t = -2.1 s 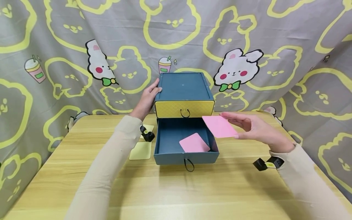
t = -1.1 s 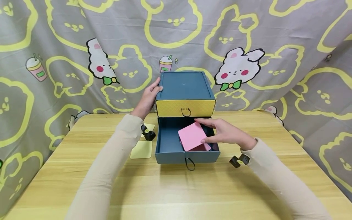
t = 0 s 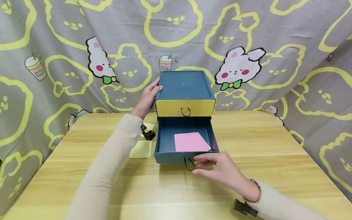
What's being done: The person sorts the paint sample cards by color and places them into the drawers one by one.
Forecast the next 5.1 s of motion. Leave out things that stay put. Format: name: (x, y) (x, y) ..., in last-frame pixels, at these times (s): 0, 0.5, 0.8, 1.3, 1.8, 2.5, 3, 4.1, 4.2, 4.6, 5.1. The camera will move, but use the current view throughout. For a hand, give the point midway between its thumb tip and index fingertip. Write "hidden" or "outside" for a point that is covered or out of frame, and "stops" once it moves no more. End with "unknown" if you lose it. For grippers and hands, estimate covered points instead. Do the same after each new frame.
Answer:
blue drawer with loop handle: (186, 146) (186, 145) (186, 142) (184, 128) (184, 123) stops
yellow drawer with loop handle: hidden hidden hidden (182, 137) (182, 137) (182, 137) (182, 137) (183, 136) (184, 136) (184, 138) (185, 150)
left hand: (161, 81) (161, 80) (160, 80) (161, 80) (161, 80) (152, 113) (180, 142) (183, 139) (183, 139) (183, 144) (183, 165)
right hand: (193, 168) (189, 168) (190, 161) (187, 136) (188, 128) (215, 84) (205, 80) stops

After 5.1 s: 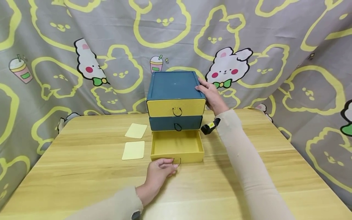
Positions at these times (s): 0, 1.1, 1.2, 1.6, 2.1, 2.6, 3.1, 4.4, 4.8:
yellow drawer with loop handle: (177, 149) (175, 156) stops
yellow paint sample card: (134, 150) (134, 150) (134, 150) (134, 150) (133, 150) (134, 151) (134, 146) (164, 153) (164, 153)
left hand: (176, 165) (132, 172) (126, 165) (122, 151) (126, 149) (126, 152) (124, 147) (158, 142) (140, 133)

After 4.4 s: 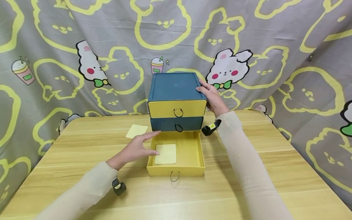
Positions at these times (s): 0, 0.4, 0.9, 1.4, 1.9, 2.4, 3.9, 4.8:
yellow paint sample card: (137, 131) (137, 131) (137, 131) (137, 131) (138, 132) (138, 133) (173, 149) (172, 152)
left hand: (159, 143) (141, 134) (134, 130) (133, 129) unknown

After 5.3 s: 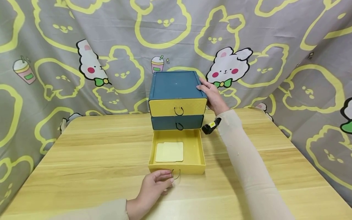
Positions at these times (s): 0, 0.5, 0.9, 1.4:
yellow drawer with loop handle: (177, 155) (178, 152) (179, 144) (178, 138)
left hand: (173, 178) (176, 170) (178, 155) (178, 144)

